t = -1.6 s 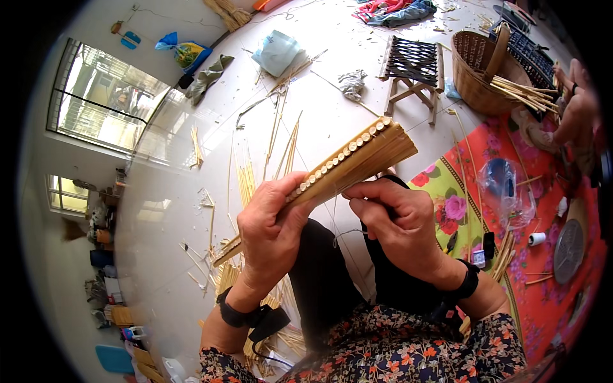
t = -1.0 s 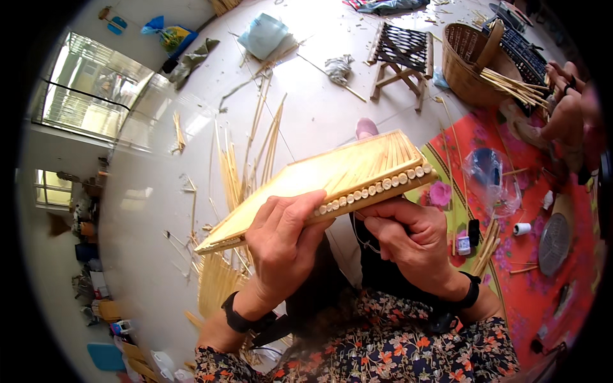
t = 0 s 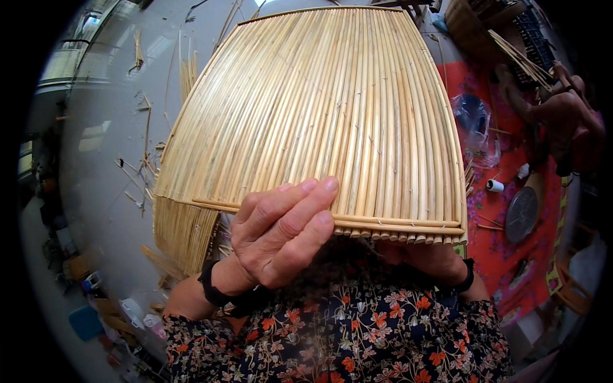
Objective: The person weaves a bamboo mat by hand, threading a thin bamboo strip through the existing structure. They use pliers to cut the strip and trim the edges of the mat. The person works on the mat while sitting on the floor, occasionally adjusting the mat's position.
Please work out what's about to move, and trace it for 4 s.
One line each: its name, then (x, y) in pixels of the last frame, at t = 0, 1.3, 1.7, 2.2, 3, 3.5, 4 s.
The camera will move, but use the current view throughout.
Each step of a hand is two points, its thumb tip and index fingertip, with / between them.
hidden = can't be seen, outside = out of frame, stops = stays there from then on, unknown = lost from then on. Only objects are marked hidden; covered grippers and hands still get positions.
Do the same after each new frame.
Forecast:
large bamboo stick mat: (321, 120) (313, 119) (313, 114) (306, 95) (295, 95) (297, 91) (298, 90)
left hand: (322, 225)/(323, 213) (328, 223)/(325, 219) (330, 220)/(329, 219) (339, 208)/(341, 195) (346, 207)/(350, 201) (327, 207)/(333, 200) (340, 215)/(344, 194)
right hand: (377, 229)/(381, 251) (380, 273)/(365, 214) (386, 245)/(361, 213) (435, 201)/(432, 167) (376, 188)/(369, 168) (367, 192)/(358, 167) (368, 187)/(361, 161)

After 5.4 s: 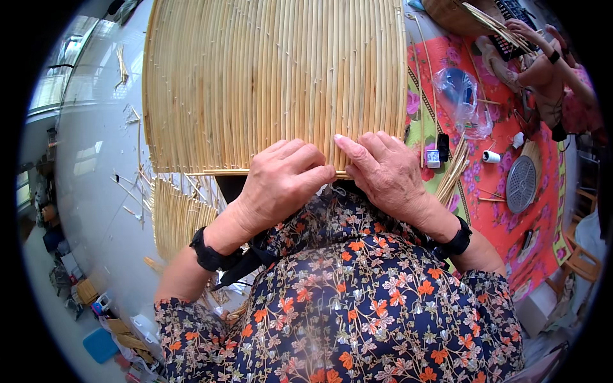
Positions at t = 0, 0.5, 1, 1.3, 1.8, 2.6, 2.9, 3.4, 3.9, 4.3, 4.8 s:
large bamboo stick mat: (276, 69) (283, 71) (281, 69) (277, 67) (247, 99) (253, 72) (257, 77) (253, 78) (250, 78) (247, 77) (252, 82)
needle with white thread: hidden hidden (305, 153) (303, 144) (234, 127) (321, 125) (331, 130) (335, 133) (337, 138) (324, 131) (320, 128)
left hand: (323, 180)/(326, 171) (312, 174)/(308, 170) (292, 151)/(287, 152) (293, 142)/(291, 137) (326, 143)/(311, 136) (289, 170)/(284, 157) (278, 190)/(287, 179) (262, 160)/(281, 142) (265, 157)/(283, 140) (262, 154)/(282, 144) (257, 161)/(281, 156)
right hand: (352, 169)/(342, 138) (353, 168)/(339, 139) (323, 161)/(317, 144) (310, 150)/(312, 154) outside/(178, 29) (335, 135)/(342, 137) (347, 141)/(350, 143) (352, 150)/(356, 149) (356, 153)/(354, 154) (354, 159)/(324, 153) (334, 172)/(325, 163)

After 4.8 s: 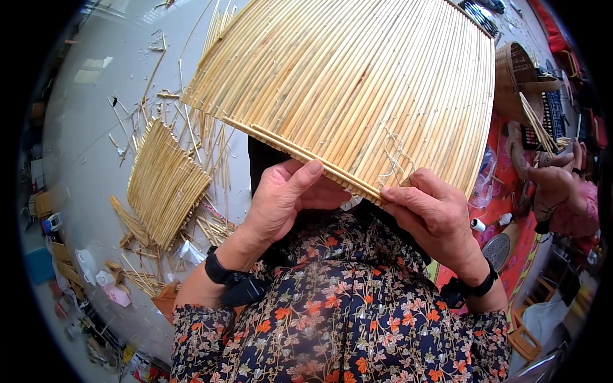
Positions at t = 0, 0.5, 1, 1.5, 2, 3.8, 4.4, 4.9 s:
large bamboo stick mat: (350, 81) (353, 87) (360, 95) (367, 93) (363, 94) (361, 97) (366, 100) (352, 99)
needle with white thread: (397, 163) (399, 166) (446, 178) (492, 182) (427, 206) (413, 205) (417, 206) (403, 184)
left hand: (316, 162)/(334, 165) (328, 192)/(344, 184) (343, 177)/(346, 182) (350, 183)/(367, 176) (350, 185)/(365, 180) (352, 191)/(363, 186) (354, 191)/(368, 188) (348, 174)/(367, 166)
right hand: (391, 208)/(390, 198) (392, 209)/(389, 195) (449, 205)/(445, 175) (529, 140)/(514, 143) (446, 213)/(441, 205) (435, 217)/(423, 207) (449, 221)/(443, 213) (444, 195)/(441, 187)

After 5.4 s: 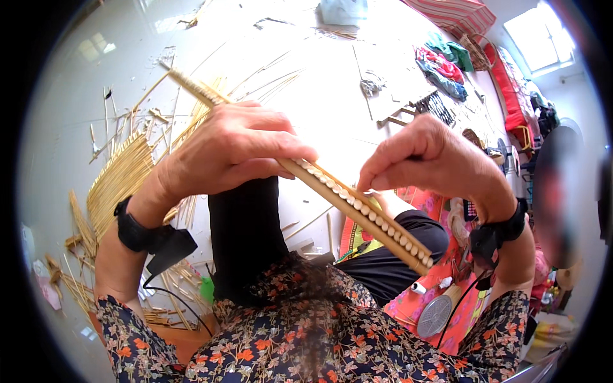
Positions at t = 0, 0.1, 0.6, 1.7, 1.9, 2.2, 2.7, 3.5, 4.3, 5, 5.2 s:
large bamboo stick mat: (302, 170) (309, 182) (308, 201) (316, 214) (317, 212) (316, 212) (316, 211) (323, 179) (386, 172) (406, 181) (407, 184)
needle with white thread: (357, 188) (360, 199) (361, 236) (374, 255) (369, 247) (373, 249) hidden hidden (399, 216) (408, 222) (404, 221)
left hand: (288, 176)/(311, 156) (295, 183)/(318, 166) (322, 208)/(337, 202) (331, 235)/(335, 206) (332, 231)/(338, 203) (328, 232)/(338, 202) (329, 231)/(337, 201) (318, 183)/(322, 159) (363, 224)/(375, 219) (380, 236)/(404, 226) (381, 232)/(405, 222)
right hand: (374, 186)/(361, 185) (374, 199)/(362, 199) (372, 235)/(366, 233) (368, 245)/(367, 242) (368, 240)/(368, 237) (371, 240)/(370, 237) (362, 247)/(360, 219) (370, 236)/(399, 177) (425, 244)/(435, 232) (393, 244)/(397, 230) (383, 240)/(391, 230)

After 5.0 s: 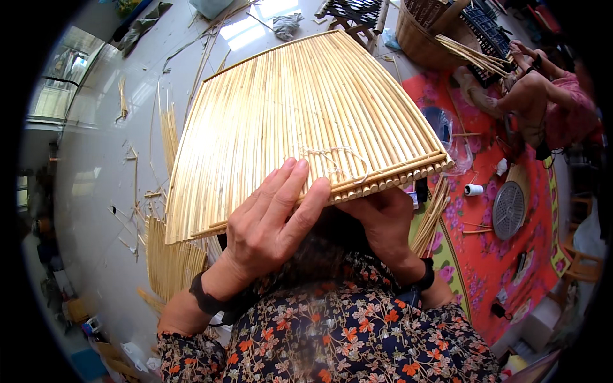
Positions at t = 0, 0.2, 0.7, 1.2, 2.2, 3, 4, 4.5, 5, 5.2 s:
large bamboo stick mat: (292, 124) (295, 127) (284, 122) (287, 123) (267, 89) (261, 63) (265, 93) (283, 146) (272, 153) (271, 153)
needle with white thread: (340, 163) (342, 160) (376, 184) (374, 204) (297, 117) (257, 80) (291, 132) hidden hidden hidden
left hand: (307, 202)/(324, 177) (304, 199)/(320, 173) (295, 193)/(311, 167) (302, 202)/(316, 179) (230, 128)/(244, 79) (215, 106)/(221, 60) (243, 142)/(252, 93) (275, 229)/(273, 218) (276, 238)/(272, 231) (274, 238)/(273, 228)
right hand: (339, 198)/(339, 177) (332, 197)/(336, 179) (387, 194)/(383, 190) (401, 178)/(392, 182) (320, 137)/(316, 136) (275, 89)/(267, 85) (306, 140)/(292, 138) (334, 244)/(335, 254) (329, 249)/(333, 260) (329, 247)/(332, 259)

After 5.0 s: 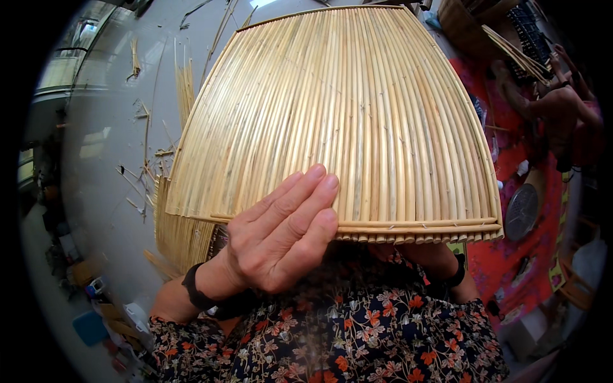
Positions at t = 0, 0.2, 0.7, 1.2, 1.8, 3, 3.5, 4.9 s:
large bamboo stick mat: (330, 120) (331, 120) (327, 118) (323, 115) (312, 108) (291, 114) (291, 106) (281, 122)
left hand: (325, 220)/(323, 213) (322, 219)/(325, 210) (327, 219)/(324, 214) (335, 220)/(333, 214) (335, 205)/(335, 198) (329, 208)/(328, 198) (331, 205)/(330, 196) (327, 212)/(326, 203)
right hand: (369, 231)/(371, 243) (369, 230)/(369, 242) (378, 230)/(373, 240) (376, 242)/(369, 209) (398, 239)/(388, 208) (345, 214)/(353, 204) (342, 210)/(352, 202) (364, 181)/(363, 181)

